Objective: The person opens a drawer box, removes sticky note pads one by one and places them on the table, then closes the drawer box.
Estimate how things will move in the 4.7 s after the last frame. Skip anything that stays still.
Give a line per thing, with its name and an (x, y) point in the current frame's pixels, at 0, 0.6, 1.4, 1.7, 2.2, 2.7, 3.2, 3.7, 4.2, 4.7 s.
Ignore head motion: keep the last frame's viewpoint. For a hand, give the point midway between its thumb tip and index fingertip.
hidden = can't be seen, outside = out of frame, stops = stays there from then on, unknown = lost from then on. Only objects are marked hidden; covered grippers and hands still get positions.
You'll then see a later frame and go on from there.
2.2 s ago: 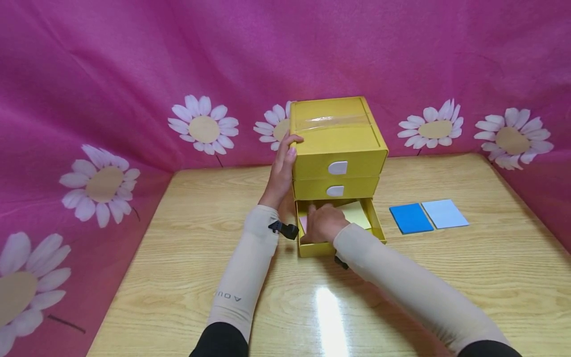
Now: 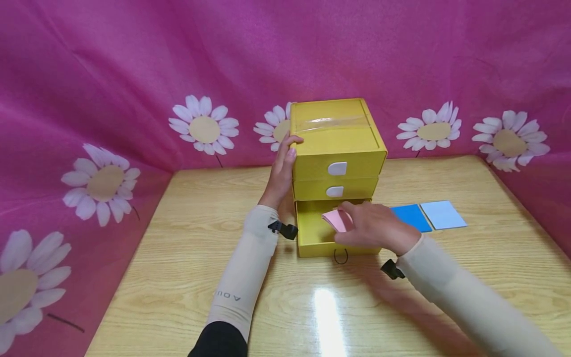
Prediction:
pink sticky note pad: (338, 220) (363, 221) (390, 223) (397, 227) (401, 231) (406, 237) (409, 242) stops
right hand: (339, 223) (364, 223) (386, 223) (392, 227) (400, 234) (405, 240) (408, 248) stops

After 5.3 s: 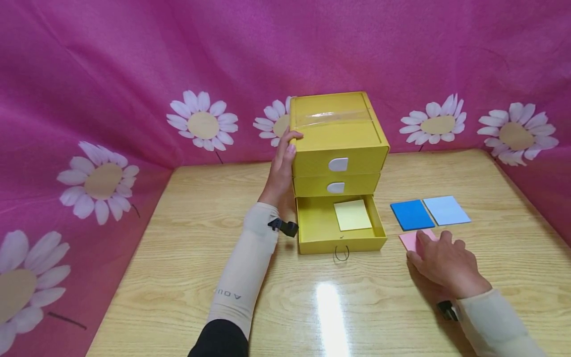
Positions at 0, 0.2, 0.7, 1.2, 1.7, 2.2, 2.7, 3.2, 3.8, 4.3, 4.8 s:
pink sticky note pad: (414, 242) (413, 242) (414, 241) (417, 242) (433, 247) stops
pale yellow sticky note pad: (352, 215) (352, 215) (352, 215) (352, 215) (352, 215) (352, 215) (352, 215) (352, 215) (352, 215) (343, 214) (340, 213)
right hand: (413, 246) (412, 247) (416, 248) (417, 248) (419, 246) (411, 229) (392, 217) (372, 216) (356, 218) (350, 222) (346, 222)

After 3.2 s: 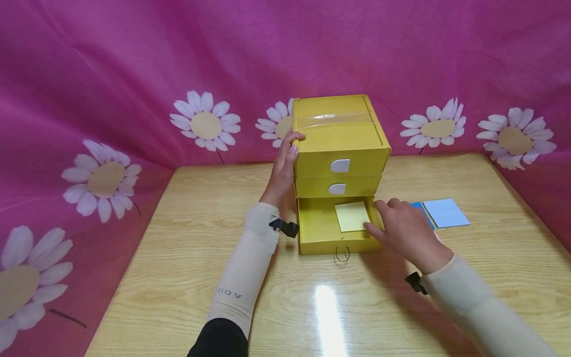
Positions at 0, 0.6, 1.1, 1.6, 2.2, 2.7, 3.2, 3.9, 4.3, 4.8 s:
pale yellow sticky note pad: (352, 216) (352, 216) (343, 215) (341, 214) (338, 213) stops
right hand: (372, 217) (357, 219) (351, 223) (347, 223) (347, 223) (348, 222) (348, 221) (343, 227) stops

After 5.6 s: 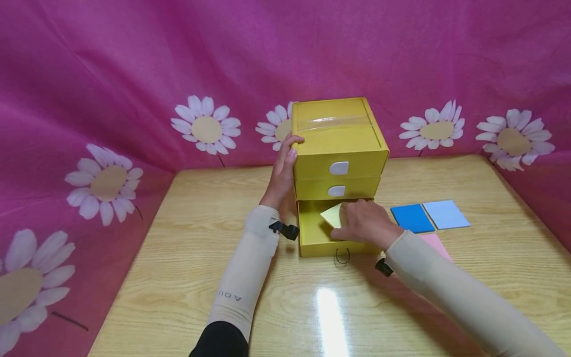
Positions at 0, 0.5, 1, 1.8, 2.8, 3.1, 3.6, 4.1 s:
pale yellow sticky note pad: (333, 215) (337, 215) (349, 215) (378, 215) (413, 219) (422, 223) (438, 225) (450, 229)
right hand: (342, 228) (346, 228) (359, 227) (384, 225) (413, 226) (420, 229) (435, 234) (447, 244)

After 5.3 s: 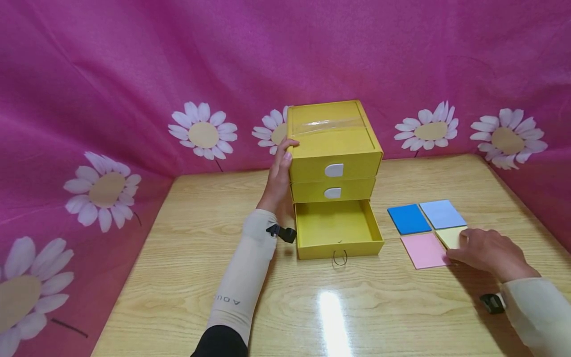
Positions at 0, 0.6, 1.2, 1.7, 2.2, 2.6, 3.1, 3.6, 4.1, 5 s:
right hand: (453, 251) (455, 251) (455, 249) (453, 237) (434, 232) (412, 228) (396, 229) (379, 235) (366, 242) (345, 260)

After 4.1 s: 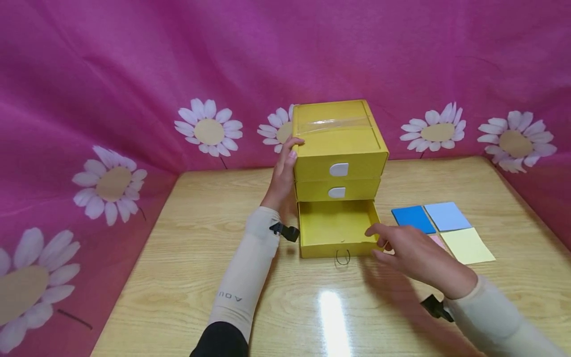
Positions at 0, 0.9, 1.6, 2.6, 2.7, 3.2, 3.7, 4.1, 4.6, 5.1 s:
yellow drawer with a loop handle: (341, 232) (341, 232) (341, 232) (340, 231) (340, 230) (338, 226) (338, 223) (337, 220) (337, 217) (336, 214)
right hand: (369, 242) (348, 260) (346, 266) (343, 262) (342, 260) (342, 253) (339, 244) (339, 238) (338, 233) (336, 229)

